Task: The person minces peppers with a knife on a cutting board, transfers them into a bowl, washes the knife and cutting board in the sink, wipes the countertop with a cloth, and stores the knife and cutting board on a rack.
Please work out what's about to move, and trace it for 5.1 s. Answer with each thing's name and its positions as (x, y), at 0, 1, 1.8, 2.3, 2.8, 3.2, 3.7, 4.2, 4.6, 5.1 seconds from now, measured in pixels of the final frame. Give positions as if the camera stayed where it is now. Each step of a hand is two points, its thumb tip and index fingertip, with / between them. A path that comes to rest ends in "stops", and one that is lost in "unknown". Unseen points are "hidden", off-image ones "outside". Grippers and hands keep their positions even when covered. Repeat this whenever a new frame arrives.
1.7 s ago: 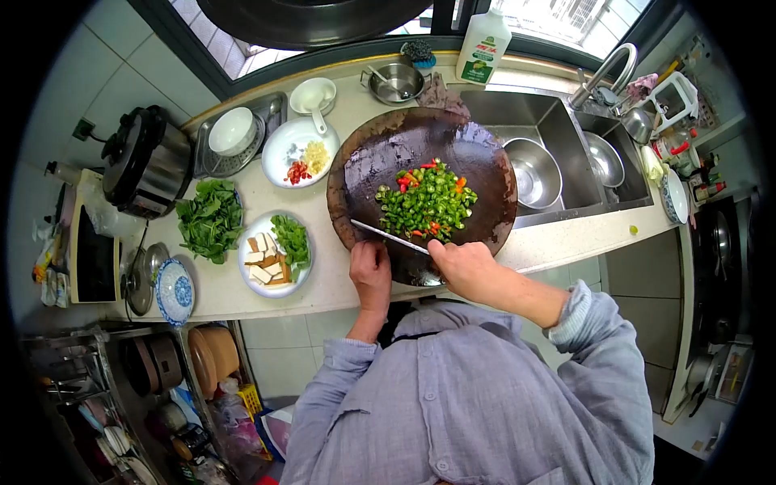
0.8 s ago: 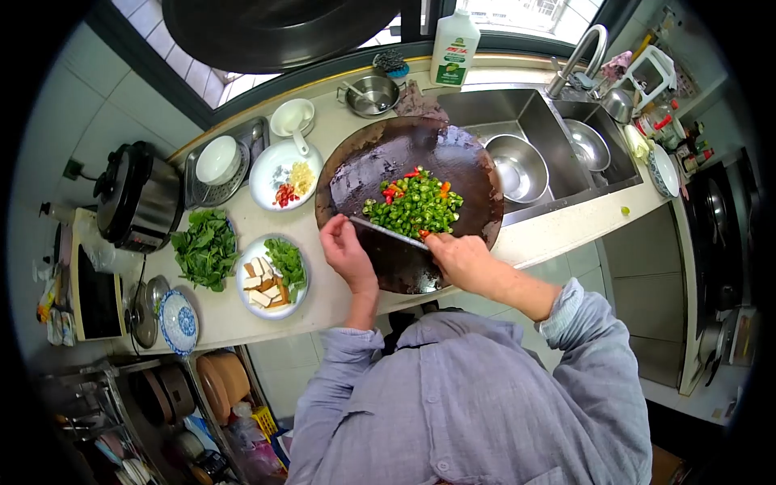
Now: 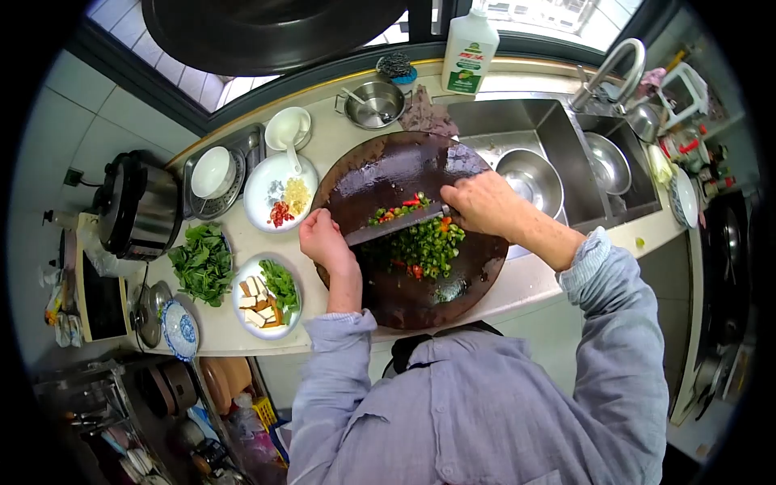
steel cleaver with dark handle: (400, 224) (415, 211) (416, 233) (423, 287) (414, 244) (406, 228) (407, 238) (436, 200) (500, 214) (430, 211)
pile of chopped green and red peppers: (417, 239) (417, 239) (417, 239) (417, 239) (417, 239) (417, 239) (417, 239) (417, 239) (413, 226) (394, 223)
left hand: (323, 206)/(322, 208) (337, 194)/(334, 196) (338, 208)/(335, 208) (341, 238)/(337, 237) (335, 218)/(334, 218) (328, 202)/(326, 202) (333, 214)/(332, 213) (343, 270)/(333, 261) (375, 242)/(374, 228) (420, 242)/(411, 226)
right hand: (458, 211)/(459, 200) (478, 207)/(477, 193) (488, 234)/(483, 215) (490, 293)/(491, 276) (482, 244)/(478, 231) (476, 220)/(475, 207) (479, 232)/(476, 219) (498, 251)/(502, 235) (512, 275)/(519, 274) (462, 283)/(471, 271)

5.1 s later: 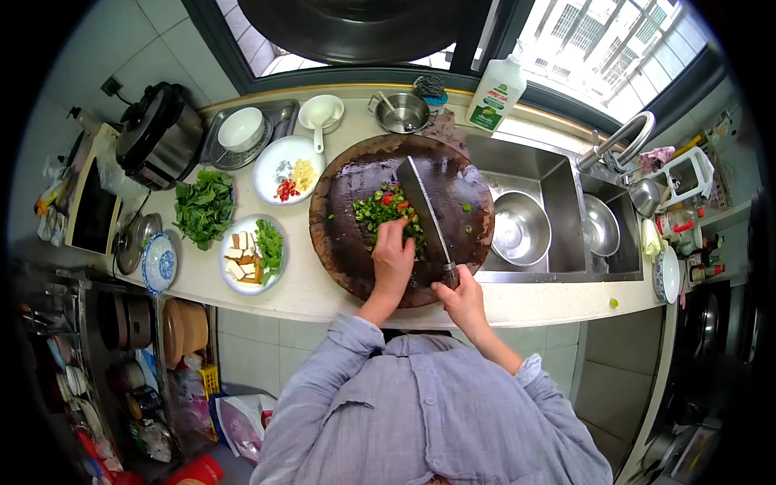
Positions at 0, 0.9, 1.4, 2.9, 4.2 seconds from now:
steel cleaver with dark handle: (424, 213) (414, 225) (411, 222) (396, 230) (403, 212)
left hand: (408, 237)/(404, 220) (360, 172)/(359, 172) (357, 176)/(356, 174) (337, 182)/(335, 181) (344, 169)/(344, 169)
right hand: (435, 284)/(447, 277) (464, 254)/(471, 238) (469, 251)/(473, 234) (462, 247)/(462, 231) (464, 227)/(464, 215)

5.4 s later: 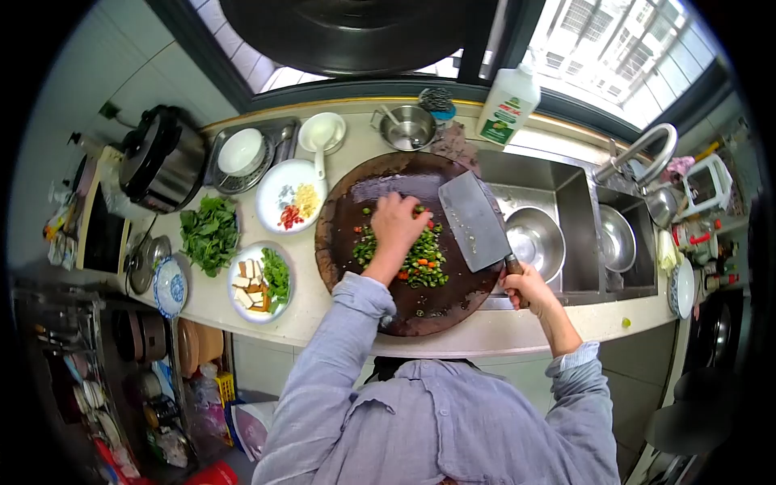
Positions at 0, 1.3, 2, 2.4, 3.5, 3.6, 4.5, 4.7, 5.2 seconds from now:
steel cleaver with dark handle: (477, 226) (405, 248) (397, 268) (401, 263) (397, 260) (395, 257) (422, 250) (489, 216) (438, 261)
left hand: (424, 214)/(414, 207) (344, 194)/(346, 194) (337, 224)/(337, 223) (343, 216)/(343, 215) (335, 208)/(334, 208) (336, 210)/(335, 211) (327, 256)/(325, 249) (359, 275)/(357, 268) (408, 290)/(387, 269)
right hand: (504, 284)/(505, 279) (476, 273)/(479, 255) (464, 286)/(465, 272) (469, 281)/(470, 268) (467, 278)/(469, 268) (462, 272)/(463, 261) (488, 286)/(492, 273) (525, 274)/(534, 267) (454, 331)/(472, 317)

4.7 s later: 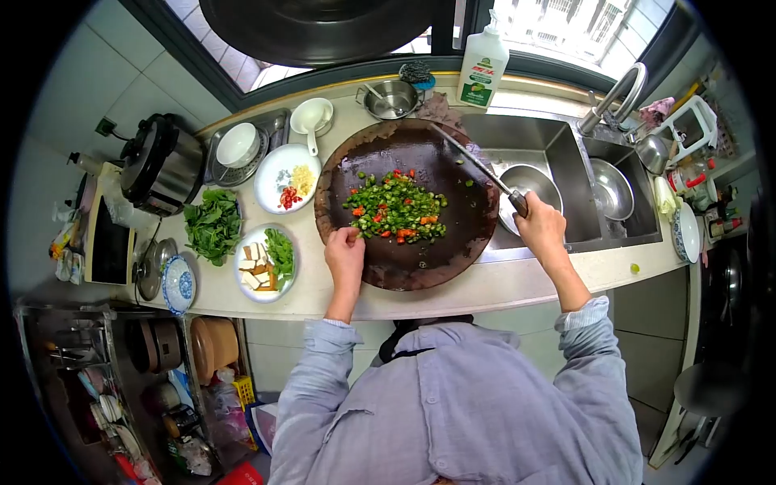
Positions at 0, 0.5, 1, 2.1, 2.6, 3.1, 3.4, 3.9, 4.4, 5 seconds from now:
steel cleaver with dark handle: (475, 164) (433, 210) (395, 224) (401, 227) (401, 218) (387, 229) (393, 218) (391, 212) (389, 209) (384, 242)
left hand: (359, 238)/(356, 232) (408, 244)/(384, 226) (328, 195)/(327, 190) (335, 201)/(335, 201) (338, 189)/(338, 190) (318, 194)/(318, 196) (329, 187)/(329, 189) (330, 174)/(329, 176) (325, 172)/(326, 175) (323, 193)/(322, 195)
right hand: (520, 215)/(528, 207) (458, 277)/(474, 262) (458, 272)/(467, 254) (466, 229)/(463, 215) (466, 223)/(465, 210) (456, 235)/(454, 224) (459, 227)/(458, 216) (455, 223)/(455, 212) (458, 215)/(456, 205) (454, 262)/(454, 246)

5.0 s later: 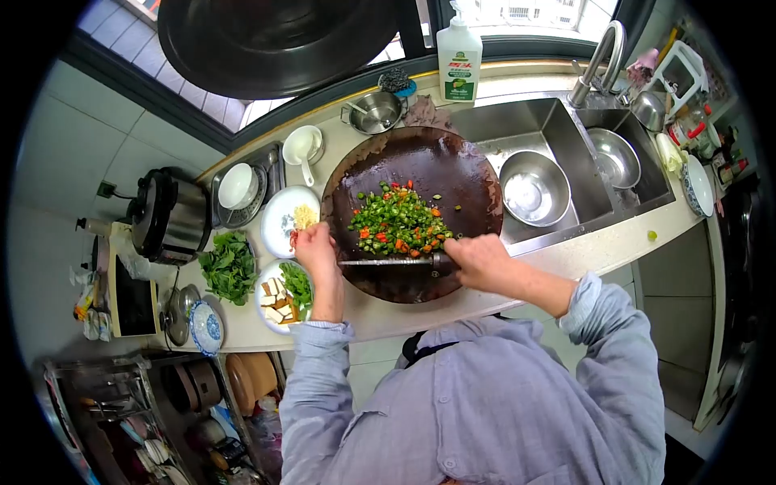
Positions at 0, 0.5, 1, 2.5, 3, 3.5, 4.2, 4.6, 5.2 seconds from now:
steel cleaver with dark handle: (392, 262) (397, 229) (387, 184) (479, 212) (413, 210) (408, 230) (384, 216) stops
left hand: (324, 223)/(325, 225) (332, 200)/(332, 202) (321, 168)/(321, 171) (385, 188)/(379, 177) (347, 210)/(344, 201) (344, 189)/(344, 189) (323, 175)/(324, 176) stops
right hand: (464, 270)/(461, 255) (465, 232)/(461, 222) (446, 173)/(442, 163) (496, 277)/(500, 272) (471, 261)/(472, 243) (473, 246)/(472, 227) (448, 235)/(447, 217) (451, 231)/(450, 217) (439, 238)/(441, 222)

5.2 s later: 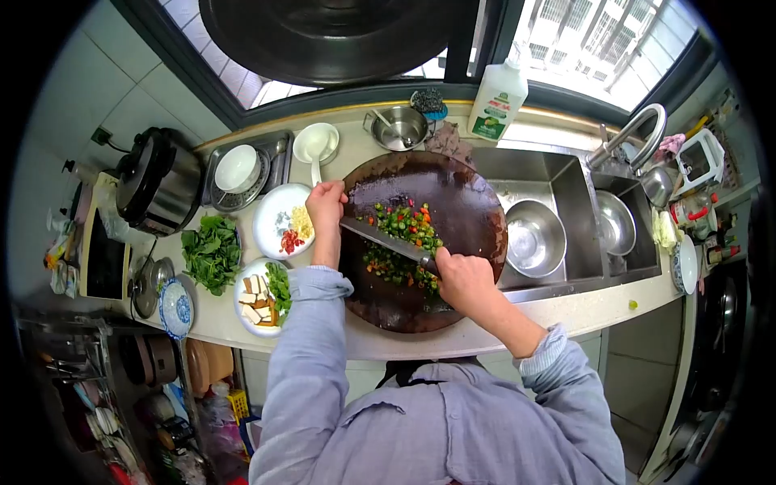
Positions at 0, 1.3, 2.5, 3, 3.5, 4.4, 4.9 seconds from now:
steel cleaver with dark handle: (390, 241) (458, 254) (414, 273) (414, 253) (412, 256) (429, 232) (410, 254)
left hand: (341, 182)/(340, 183) (416, 251)/(417, 245) (346, 224)/(347, 224) (348, 204)/(349, 207) (350, 209)/(350, 211) (316, 263)/(316, 258) (350, 193)/(354, 193)
right hand: (443, 278)/(449, 263) (468, 326)/(473, 321) (485, 294)/(483, 284) (486, 269)/(486, 258) (482, 273)/(480, 262) (482, 269)/(490, 257) (475, 285)/(479, 271)

